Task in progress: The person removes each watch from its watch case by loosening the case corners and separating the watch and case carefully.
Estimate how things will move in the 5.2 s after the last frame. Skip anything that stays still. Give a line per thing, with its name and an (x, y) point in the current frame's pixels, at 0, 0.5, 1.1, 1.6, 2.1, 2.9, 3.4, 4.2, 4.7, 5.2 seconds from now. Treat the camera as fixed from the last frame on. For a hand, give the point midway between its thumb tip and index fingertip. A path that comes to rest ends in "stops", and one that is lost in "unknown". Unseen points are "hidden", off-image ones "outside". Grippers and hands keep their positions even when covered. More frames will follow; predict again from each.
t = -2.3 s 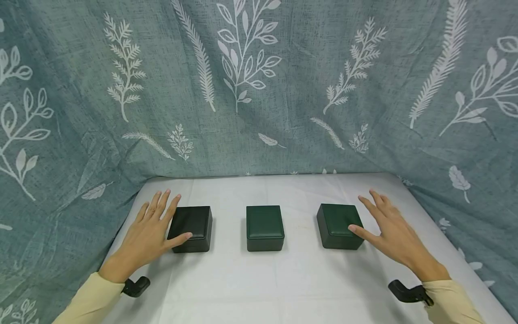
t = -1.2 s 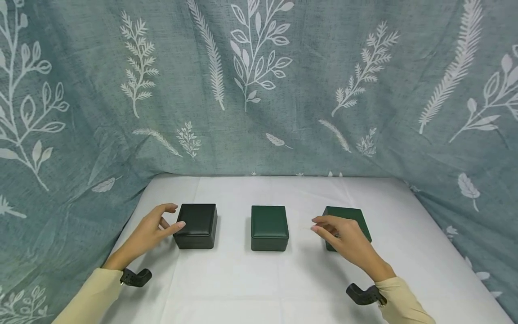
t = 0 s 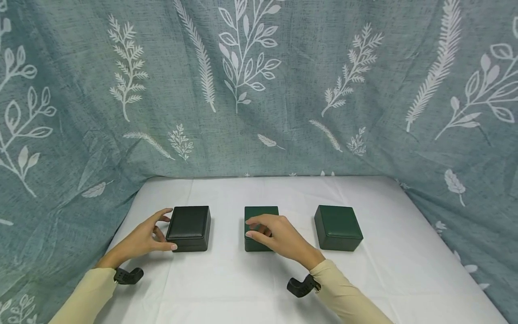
right hand: (253, 227) (233, 231) (213, 232) (207, 230) (205, 224) (204, 223) (204, 224) (203, 221) (203, 217) (204, 213)

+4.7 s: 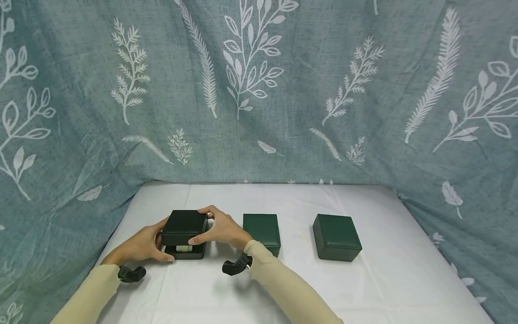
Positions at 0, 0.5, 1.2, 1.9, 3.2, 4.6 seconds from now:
right hand: (202, 223) (203, 218) (204, 212) (208, 202) (212, 197) (206, 223)

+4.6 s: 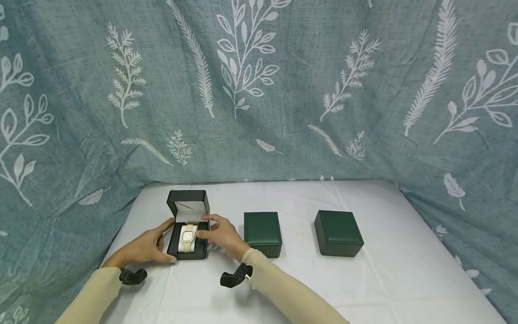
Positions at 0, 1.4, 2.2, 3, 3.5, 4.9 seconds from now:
left hand: (185, 234) (185, 234) (186, 233) (193, 233) (195, 233) (193, 230)

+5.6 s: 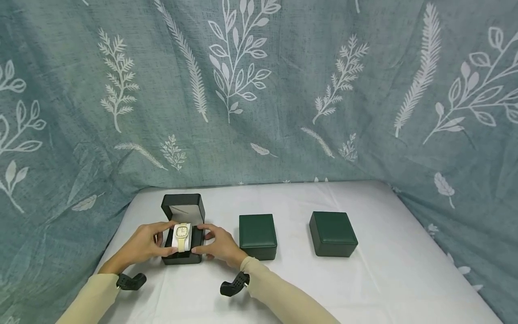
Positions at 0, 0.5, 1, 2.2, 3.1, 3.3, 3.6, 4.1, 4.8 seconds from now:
right hand: (204, 235) (202, 234) (195, 233) (186, 238) stops

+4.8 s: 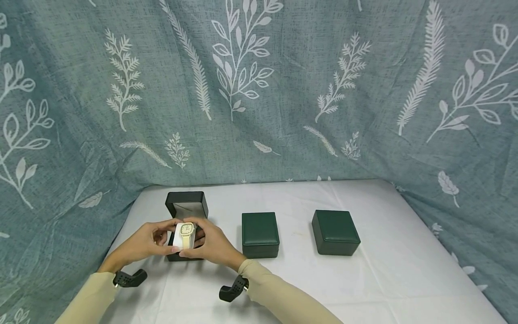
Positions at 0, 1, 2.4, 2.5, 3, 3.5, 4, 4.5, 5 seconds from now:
cream and gold wristwatch: (187, 234) (186, 236) (187, 237) (188, 237) (192, 239) (193, 241) (189, 247) (187, 251) (188, 257)
right hand: (192, 233) (190, 235) (192, 238) (193, 237) (196, 239) (197, 240) (194, 245) (191, 251) (192, 256)

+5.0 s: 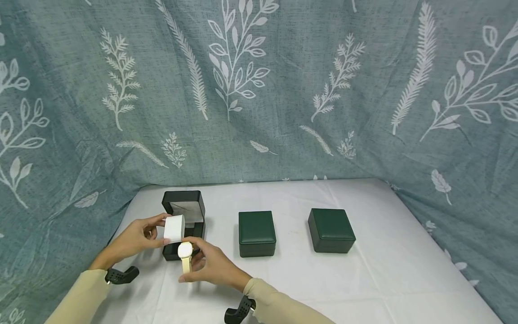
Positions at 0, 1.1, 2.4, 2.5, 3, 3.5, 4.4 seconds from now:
cream and gold wristwatch: (185, 256) (183, 265) (180, 273) (179, 274) (176, 287) stops
right hand: (189, 255) (188, 263) (185, 270) (185, 271) (183, 278) (183, 275) (191, 251)

